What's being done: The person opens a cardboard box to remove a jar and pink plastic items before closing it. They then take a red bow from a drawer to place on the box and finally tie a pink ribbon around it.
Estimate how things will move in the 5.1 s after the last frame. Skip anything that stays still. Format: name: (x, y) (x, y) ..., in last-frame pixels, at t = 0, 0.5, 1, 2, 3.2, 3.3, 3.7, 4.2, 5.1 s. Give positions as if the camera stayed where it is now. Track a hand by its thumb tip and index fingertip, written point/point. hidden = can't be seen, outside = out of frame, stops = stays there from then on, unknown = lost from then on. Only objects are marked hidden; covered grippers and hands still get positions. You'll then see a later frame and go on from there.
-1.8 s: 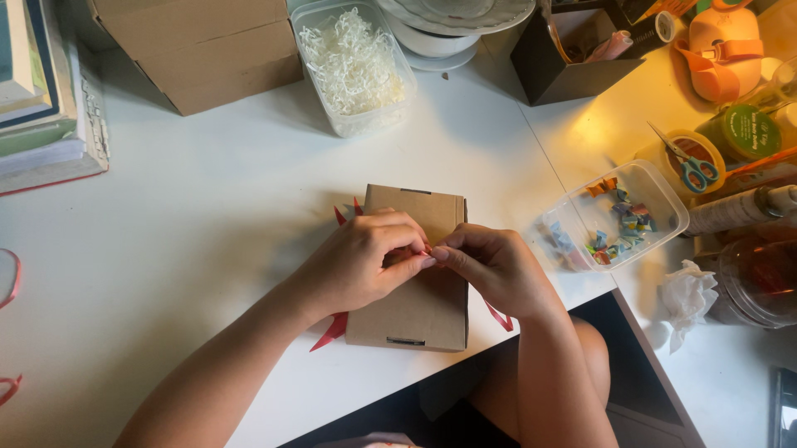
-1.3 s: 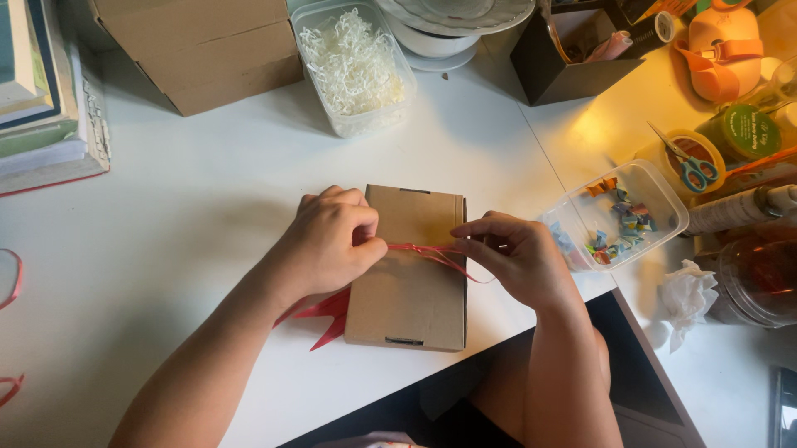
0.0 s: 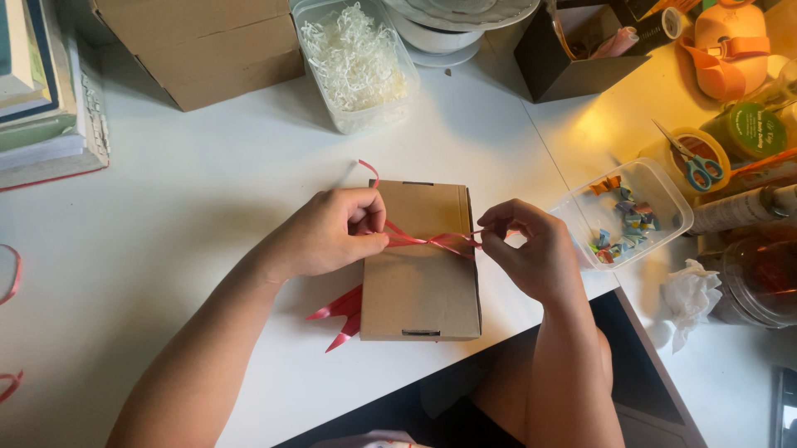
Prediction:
small flat cardboard box: (421, 259) (420, 258) (426, 253) (418, 247) (421, 243) stops
left hand: (388, 242)/(370, 236) (368, 246)/(350, 239) (383, 214)/(374, 222) (366, 227)/(338, 242) (361, 194)/(343, 204) (367, 202)/(342, 212) (368, 217)/(343, 225) (363, 219)/(336, 226) (356, 183)/(346, 193)
right hand: (487, 234)/(485, 226) (490, 236)/(485, 226) (507, 220)/(504, 214) (482, 232)/(480, 231) (489, 233)/(488, 235) (491, 233)/(490, 237) (487, 233)/(488, 238) (496, 235)/(493, 239) (521, 199)/(507, 212)

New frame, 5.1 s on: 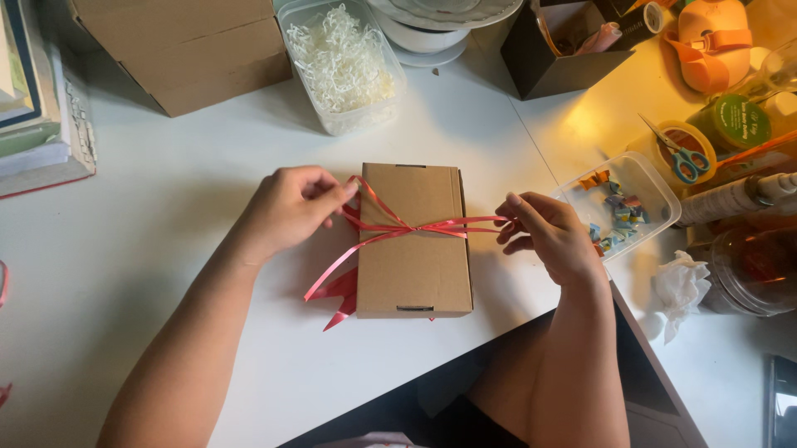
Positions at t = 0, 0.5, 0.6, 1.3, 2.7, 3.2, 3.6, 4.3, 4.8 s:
small flat cardboard box: (413, 239) (413, 239) (413, 239) (421, 239) (421, 233) (410, 261) (407, 266) stops
thin pink ribbon: (413, 228) (418, 229) (421, 228) (443, 226) (426, 226) (421, 252) stops
left hand: (350, 183)/(341, 193) (381, 218)/(364, 223) (379, 211)/(360, 209) (426, 261)/(428, 226) (409, 247)/(375, 219) (395, 274)/(370, 222) (383, 283)/(361, 245) (384, 276)/(375, 258) (399, 268)/(403, 248)
right hand: (512, 197)/(500, 210) (471, 228)/(461, 228) (478, 223)/(468, 223) (502, 199)/(497, 188) (473, 232)/(470, 210) (480, 249)/(479, 249) (496, 261)/(487, 255) (483, 258)/(472, 253) (487, 257)/(479, 259)

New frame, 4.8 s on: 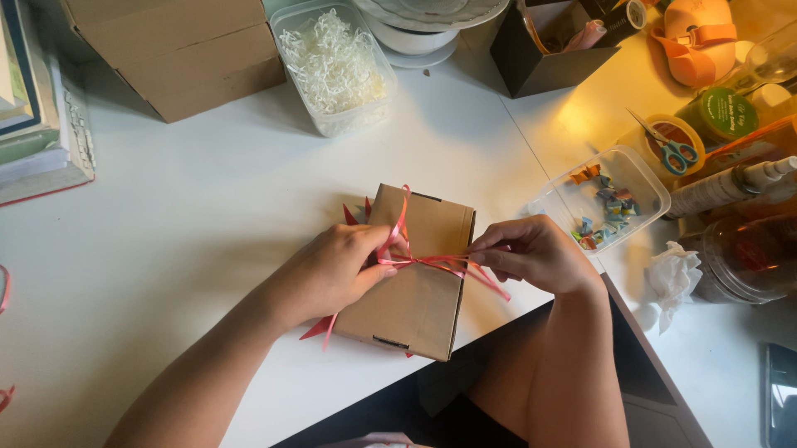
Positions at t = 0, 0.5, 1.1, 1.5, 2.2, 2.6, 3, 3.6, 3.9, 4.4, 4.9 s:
small flat cardboard box: (406, 271) (408, 273) (405, 273) (401, 271) (394, 267) (392, 267) (390, 263) (396, 277) (409, 296) (415, 310) (429, 302)
thin pink ribbon: (413, 259) (417, 254) (422, 255) (424, 254) (401, 252) (397, 253) (384, 251) (405, 275) (412, 272) (421, 266) (417, 222)
left hand: (393, 271)/(397, 251) (392, 270)/(398, 252) (388, 248)/(395, 244) (376, 235)/(382, 235) (291, 195)/(292, 192) (195, 134)/(195, 137) (93, 135)/(103, 126) (381, 276)/(378, 265) (393, 293)/(385, 286) (386, 273)/(372, 272) (368, 266)/(356, 243)
right hand: (481, 256)/(473, 258) (546, 184)/(540, 189) (472, 221)/(466, 210) (455, 256)/(445, 236) (454, 256)/(448, 243) (452, 257)/(445, 245) (451, 258)/(445, 245) (445, 264)/(442, 252) (434, 309)/(439, 293) (469, 278)/(473, 273) (504, 257)/(499, 260)

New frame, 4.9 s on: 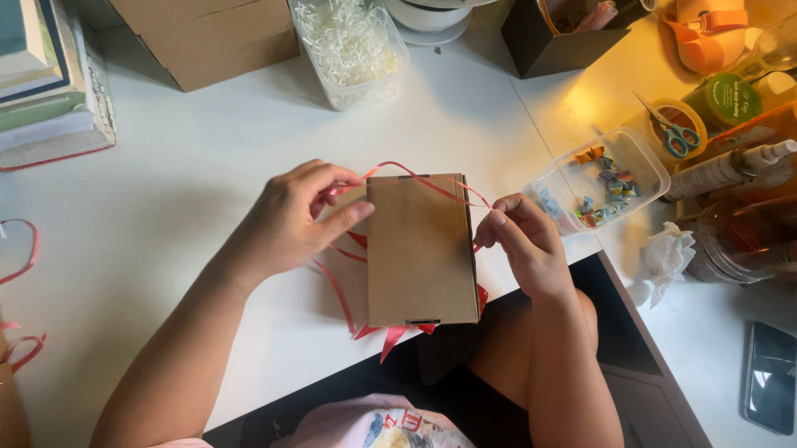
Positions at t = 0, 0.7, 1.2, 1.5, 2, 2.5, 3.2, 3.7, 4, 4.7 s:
small flat cardboard box: (421, 249) (410, 252) (416, 247) (411, 224) (397, 204) (394, 205) (405, 221) (424, 226) (444, 227) (434, 239)
thin pink ribbon: (413, 175) (422, 174) (433, 201) (428, 201) (391, 209) (400, 192) (414, 157) (425, 159) (434, 162) (431, 172)
red bow: (405, 332) (405, 332) (405, 332) (405, 332) (415, 287) (438, 266) (362, 296) (360, 262) (372, 248) (367, 246)
left hand: (364, 211)/(353, 192) (390, 229)/(365, 183) (398, 346)/(428, 217) (388, 303)/(402, 196) (376, 221)/(349, 188) (361, 201)/(355, 183) (379, 224)/(358, 197) (344, 257)/(358, 218) (369, 246)/(366, 216) (354, 243)/(358, 227)
right hand: (497, 214)/(491, 217) (500, 208)/(494, 214) (482, 226)/(486, 224) (479, 258)/(477, 241) (432, 284)/(442, 242) (440, 245)/(444, 232) (465, 218)/(461, 203) (465, 221)/(476, 192) (490, 226)/(491, 191) (483, 243)/(483, 203)

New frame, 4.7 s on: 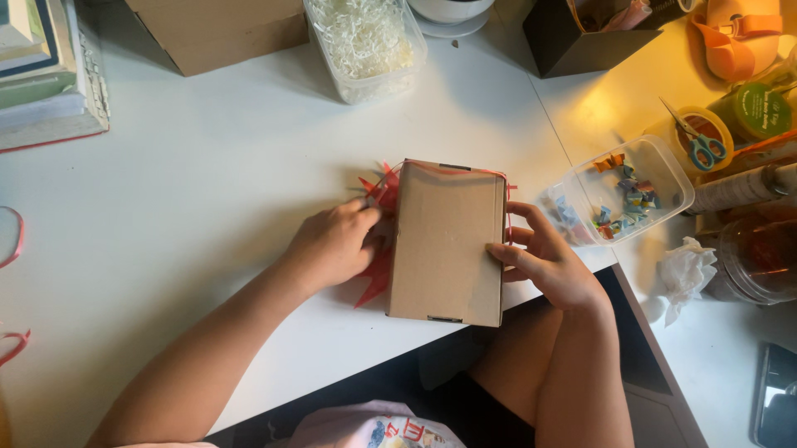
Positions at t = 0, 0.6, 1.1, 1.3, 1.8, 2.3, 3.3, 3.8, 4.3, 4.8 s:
small flat cardboard box: (448, 243) (448, 240) (448, 240) (448, 240) (448, 240) (448, 240) (453, 229) (427, 228) (412, 223) (404, 210)
thin pink ribbon: (448, 173) (431, 143) (411, 143) (444, 156) (492, 156) (576, 211) (559, 170) (545, 158) stops
red bow: (380, 246) (382, 249) (382, 249) (382, 249) (377, 249) (379, 250) (381, 241) (359, 295) (359, 295) (448, 289)
left hand: (366, 242)/(370, 226) (346, 175)/(358, 149) (312, 152)/(303, 120) (324, 173)/(309, 150) (369, 220)/(376, 195) (360, 211)/(364, 211) (383, 217)/(382, 209) (416, 246)/(385, 184) (394, 219)/(391, 189) (367, 190)/(391, 192)
right hand: (499, 249)/(500, 207) (526, 222)/(540, 198) (521, 214)/(533, 197) (526, 226)/(544, 202) (615, 245)/(626, 244) (531, 242)/(527, 229) (487, 221)/(534, 180) (489, 224)/(518, 182) (485, 236)/(496, 188) (461, 236)/(461, 210)

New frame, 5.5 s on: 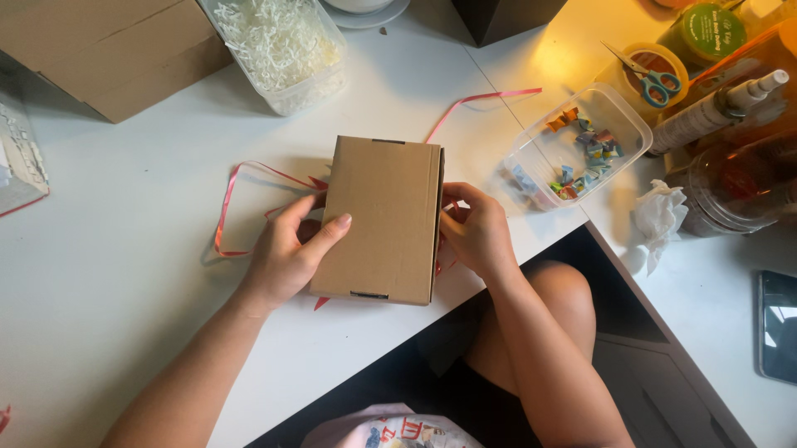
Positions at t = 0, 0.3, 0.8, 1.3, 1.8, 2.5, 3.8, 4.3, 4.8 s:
small flat cardboard box: (379, 219) (386, 228) (393, 225) (396, 224) (396, 223) (378, 217) stops
thin pink ribbon: (441, 121) (441, 121) (441, 121) (433, 136) (418, 147) (356, 193) (335, 175) (354, 183) (311, 209)
red bow: (442, 243) (449, 234) (286, 285) stops
left hand: (346, 220)/(343, 201) (352, 227)/(347, 206) (359, 232)/(332, 210) (324, 220)/(326, 210) (313, 220)/(320, 206) (329, 198)/(312, 179) (362, 196)/(367, 185) (364, 180)/(365, 167) (378, 183)/(361, 177)
right hand: (437, 212)/(435, 198) (438, 206)/(437, 197) (452, 191)/(449, 181) (422, 220)/(445, 167) (421, 216)/(442, 168) (438, 202)/(448, 175) (408, 167)/(406, 151) (426, 159)/(425, 146) (390, 214)/(385, 204)

